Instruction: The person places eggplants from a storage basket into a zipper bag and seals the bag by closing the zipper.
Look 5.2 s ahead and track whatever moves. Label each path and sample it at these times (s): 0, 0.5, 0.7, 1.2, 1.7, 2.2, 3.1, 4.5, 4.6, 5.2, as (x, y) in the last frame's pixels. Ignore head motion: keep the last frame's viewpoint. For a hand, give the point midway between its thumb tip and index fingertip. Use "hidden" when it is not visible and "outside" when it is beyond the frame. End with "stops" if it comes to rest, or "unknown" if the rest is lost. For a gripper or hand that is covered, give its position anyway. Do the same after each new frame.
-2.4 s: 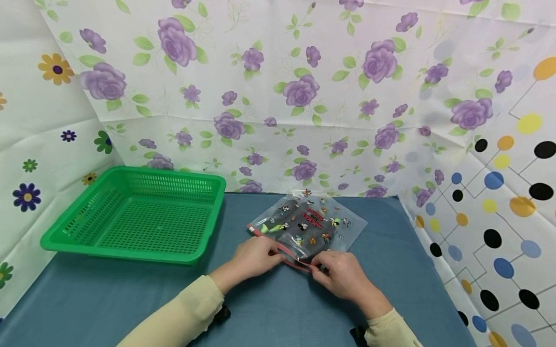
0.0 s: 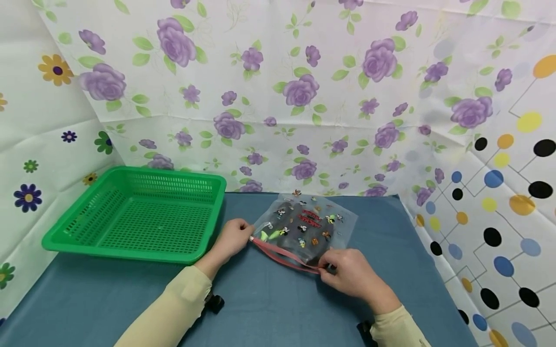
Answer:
left hand: (249, 230) (245, 248) (248, 253) stops
right hand: (315, 267) (321, 263) (324, 258) (325, 256) (302, 262) (272, 265) (257, 269) (254, 262) stops

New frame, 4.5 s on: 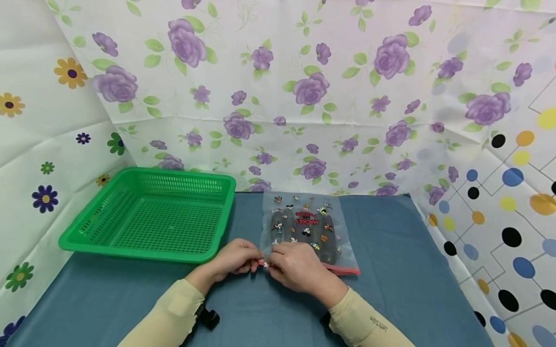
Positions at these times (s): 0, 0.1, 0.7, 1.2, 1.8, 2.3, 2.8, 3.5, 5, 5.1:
right hand: (265, 262) (265, 261) (269, 261) (273, 262) (281, 262) (285, 263) (291, 264) (301, 265) (320, 265) (321, 265)

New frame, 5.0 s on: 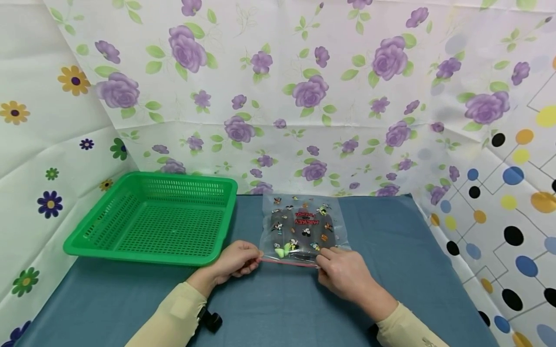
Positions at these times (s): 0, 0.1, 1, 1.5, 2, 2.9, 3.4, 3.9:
right hand: (322, 267) (323, 266) (329, 266) (329, 266) (326, 265) (321, 266) (327, 264) (335, 264)

